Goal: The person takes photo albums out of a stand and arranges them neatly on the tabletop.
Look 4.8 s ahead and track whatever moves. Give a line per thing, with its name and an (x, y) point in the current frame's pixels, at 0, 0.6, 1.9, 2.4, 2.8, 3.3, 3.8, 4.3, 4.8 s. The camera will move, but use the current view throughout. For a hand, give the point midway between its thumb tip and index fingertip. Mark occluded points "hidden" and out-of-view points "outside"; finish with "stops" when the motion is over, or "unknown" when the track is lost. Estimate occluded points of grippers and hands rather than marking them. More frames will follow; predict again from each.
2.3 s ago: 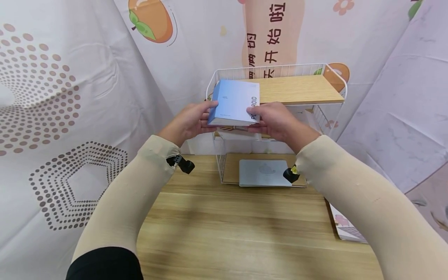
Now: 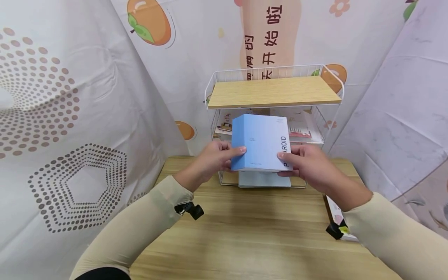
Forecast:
blue Polaroid photo album: (261, 143) (269, 160) (292, 187) (297, 197) (301, 204) (303, 208) (304, 210) stops
left hand: (242, 154) (248, 173) (275, 198) (284, 207) (286, 213) (289, 218) (288, 219) stops
right hand: (275, 155) (284, 172) (306, 198) (314, 209) (317, 217) (321, 220) (322, 221) stops

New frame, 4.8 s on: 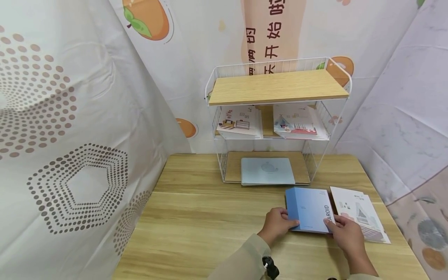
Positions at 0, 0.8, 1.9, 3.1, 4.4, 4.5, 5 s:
left hand: (294, 220) (296, 221) (300, 228) (301, 229) (298, 211) (297, 210) (295, 202)
right hand: (331, 221) (333, 220) (332, 228) (326, 227) (316, 215) (315, 214) (309, 205)

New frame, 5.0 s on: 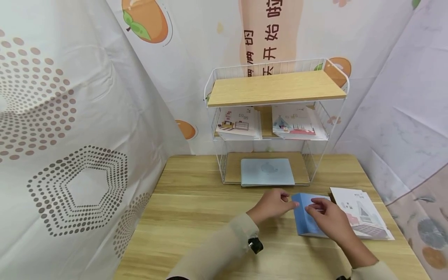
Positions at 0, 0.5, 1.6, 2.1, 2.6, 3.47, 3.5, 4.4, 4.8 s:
left hand: (295, 203) (290, 188) (285, 161) (284, 152) (282, 142) (281, 132) (282, 132) (282, 134) (284, 136)
right hand: (308, 205) (312, 192) (318, 165) (320, 156) (324, 147) (322, 137) (322, 137) (320, 139) (322, 142)

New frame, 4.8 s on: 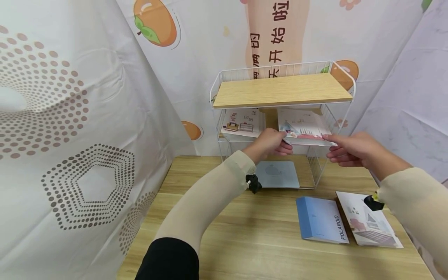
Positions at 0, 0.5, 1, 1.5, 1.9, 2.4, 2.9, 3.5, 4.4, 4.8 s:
white photo album with tent and trees illustration: (305, 127) (306, 129) (306, 130) (306, 131) (307, 134) (307, 134) (306, 134) (306, 136) (305, 146) (304, 151)
left hand: (289, 138) (291, 138) (293, 137) (293, 140) (293, 143) (294, 139) (293, 139) (292, 142) (290, 154) (289, 161)
right hand: (327, 144) (328, 144) (323, 141) (322, 144) (324, 149) (324, 146) (323, 144) (321, 148) (323, 163) (323, 169)

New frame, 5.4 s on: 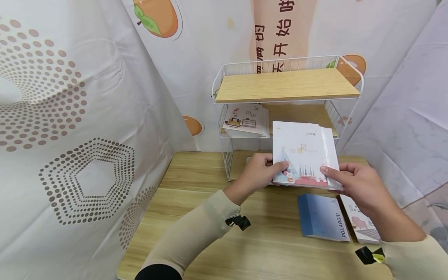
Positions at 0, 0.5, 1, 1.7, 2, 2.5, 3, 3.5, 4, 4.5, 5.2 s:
white photo album with tent and trees illustration: (305, 155) (301, 166) (295, 177) (286, 192) (283, 198) (280, 203) (278, 207) (277, 210) stops
left hand: (288, 166) (284, 178) (278, 189) (270, 203) (268, 210) (266, 214) (264, 217) (263, 219) (263, 222) stops
right hand: (325, 173) (322, 182) (317, 192) (304, 206) (301, 213) (297, 218) (295, 222) (293, 224) (292, 226) (293, 227) (298, 231)

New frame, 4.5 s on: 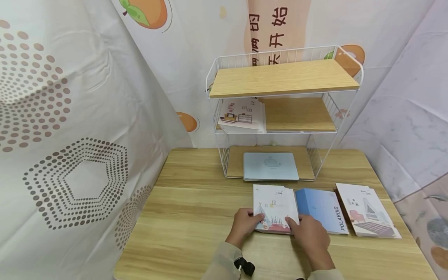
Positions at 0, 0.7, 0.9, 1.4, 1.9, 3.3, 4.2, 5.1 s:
left hand: (262, 219) (263, 221) (262, 222) (263, 222) (262, 222) (260, 221) (248, 208) (238, 181)
right hand: (291, 223) (296, 226) (296, 227) (297, 228) (297, 228) (295, 232) (287, 212) (276, 187)

